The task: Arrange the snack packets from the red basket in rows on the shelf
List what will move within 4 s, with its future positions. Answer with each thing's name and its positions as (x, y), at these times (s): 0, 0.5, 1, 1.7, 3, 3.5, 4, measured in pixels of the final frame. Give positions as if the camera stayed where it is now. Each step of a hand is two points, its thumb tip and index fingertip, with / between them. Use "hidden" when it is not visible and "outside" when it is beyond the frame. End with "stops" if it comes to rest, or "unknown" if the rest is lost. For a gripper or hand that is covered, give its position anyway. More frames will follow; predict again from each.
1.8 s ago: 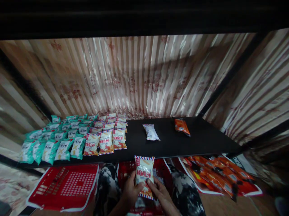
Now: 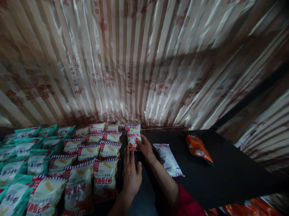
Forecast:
cream snack packet with striped edges: (134, 137) (128, 133) stops
left hand: (136, 163)/(132, 149) (133, 160)/(130, 150) (133, 162)/(131, 152) (134, 164)/(136, 156) unknown
right hand: (137, 139)/(139, 135) (133, 134)/(134, 130) (132, 135)/(133, 131) (138, 147)/(138, 141) outside outside unknown

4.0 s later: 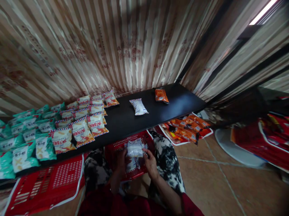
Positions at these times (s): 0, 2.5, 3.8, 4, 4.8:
cream snack packet with striped edges: (135, 150) (134, 166) (133, 161) (133, 161) (133, 156)
left hand: (126, 149)/(126, 150) (127, 167)/(125, 158) (121, 161)/(122, 157) unknown

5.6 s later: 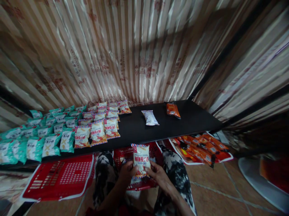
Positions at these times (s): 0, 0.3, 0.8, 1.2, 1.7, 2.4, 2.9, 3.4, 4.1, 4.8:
cream snack packet with striped edges: (141, 160) (141, 156) (138, 146) (137, 137) (135, 124) (129, 115) (126, 113) (125, 113) (125, 113) (125, 115)
left hand: (140, 168)/(140, 165) (139, 167)/(138, 159) (137, 154)/(134, 149) (134, 144)/(132, 141) (130, 132)/(129, 128) (128, 127)/(126, 120) (127, 126)/(125, 119) (128, 127)/(126, 119) (129, 127)/(127, 120) (132, 136)/(136, 130)
right hand: (146, 169)/(141, 164) (146, 164)/(141, 160) (142, 154)/(140, 154) (140, 143)/(138, 142) (136, 129)/(136, 129) (130, 120)/(131, 121) (128, 118)/(129, 119) (128, 117)/(128, 117) (128, 118)/(128, 117) (136, 130)/(135, 126)

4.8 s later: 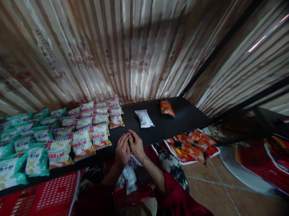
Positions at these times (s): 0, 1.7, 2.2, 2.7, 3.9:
right hand: (130, 136)/(128, 131) (134, 178)/(132, 171) (135, 175)/(131, 172) (138, 176)/(135, 171) (140, 182)/(137, 174)

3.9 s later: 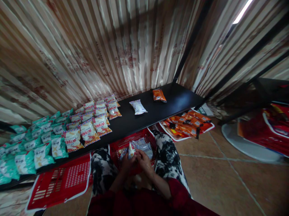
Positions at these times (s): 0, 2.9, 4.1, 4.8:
cream snack packet with striped edges: (131, 151) (137, 151) (139, 156) (137, 159)
right hand: (137, 154)/(135, 151) (143, 150)/(140, 150) (142, 151)/(140, 157) (137, 166)/(134, 154)

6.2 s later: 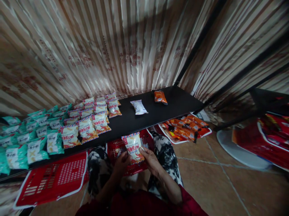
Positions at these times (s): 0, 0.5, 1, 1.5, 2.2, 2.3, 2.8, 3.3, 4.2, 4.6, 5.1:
cream snack packet with striped edges: (134, 148) (129, 145) (127, 141) (124, 131) (122, 121) (122, 119) (119, 116) (116, 115) (114, 113) stops
left hand: (132, 155)/(132, 153) (127, 152)/(127, 152) (126, 151)/(126, 145) (122, 140)/(121, 137) (117, 131)/(117, 127) (116, 131)/(115, 125) (117, 132)/(117, 124) (119, 132)/(118, 124) stops
right hand: (140, 148)/(136, 149) (134, 152)/(132, 148) (132, 146)/(131, 144) (127, 137)/(127, 136) (124, 126)/(124, 126) (124, 124)/(124, 125) (122, 121)/(122, 122) (120, 119)/(120, 120) (118, 118)/(118, 119) (119, 117)/(120, 112) (119, 118)/(120, 113)

